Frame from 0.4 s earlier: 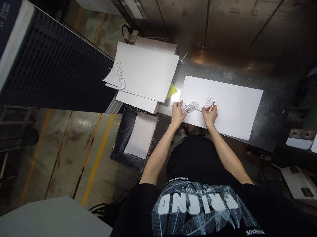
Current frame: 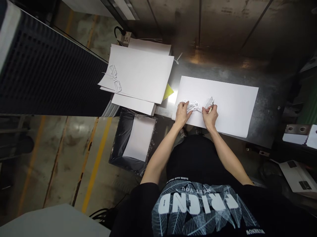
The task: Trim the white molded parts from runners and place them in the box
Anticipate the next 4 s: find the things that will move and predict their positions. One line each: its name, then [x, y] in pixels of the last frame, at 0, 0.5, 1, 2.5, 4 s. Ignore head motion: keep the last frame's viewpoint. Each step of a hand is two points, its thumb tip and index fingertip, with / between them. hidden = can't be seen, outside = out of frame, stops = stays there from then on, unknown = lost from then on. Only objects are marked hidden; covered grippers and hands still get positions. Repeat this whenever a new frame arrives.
small cutting pliers: [212, 107] [221, 109] [217, 111] [212, 116] [204, 116]
white molded part: [209, 103] [216, 107] [212, 107] [190, 112] [193, 112]
white plastic runner: [201, 111] [206, 117] [204, 114] [201, 106] [201, 111]
left hand: [191, 111]/[189, 102] [192, 111]/[195, 102] [191, 111]/[194, 100] [190, 119]/[189, 107] [194, 118]/[192, 107]
right hand: [203, 108]/[209, 109] [213, 112]/[220, 111] [206, 115]/[216, 115] [210, 121]/[207, 117] [202, 113]/[200, 117]

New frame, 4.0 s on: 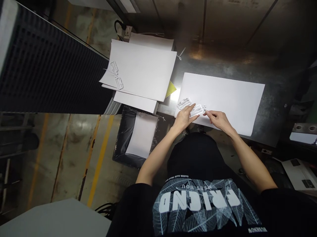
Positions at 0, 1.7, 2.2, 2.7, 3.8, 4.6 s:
small cutting pliers: [209, 114] [227, 108] [227, 108] [227, 108] [227, 108] hidden
stack of white molded parts: [184, 103] hidden hidden [152, 149] [130, 155] [133, 135]
white molded part: [197, 110] hidden hidden hidden hidden [152, 138]
white plastic runner: [205, 109] outside hidden hidden hidden hidden
right hand: [206, 111]/[204, 116] outside [236, 214]/[218, 202] unknown

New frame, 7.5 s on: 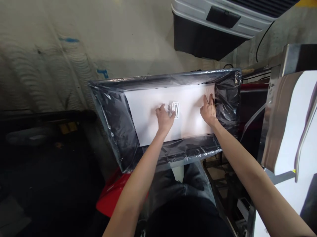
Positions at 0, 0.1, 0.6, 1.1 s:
left hand: [172, 113]/[166, 107] [173, 114]/[167, 108] [171, 114]/[171, 111] [176, 114]/[174, 111]
right hand: [205, 107]/[205, 95] [205, 106]/[205, 95] [210, 98]/[205, 91] [191, 112]/[192, 113]

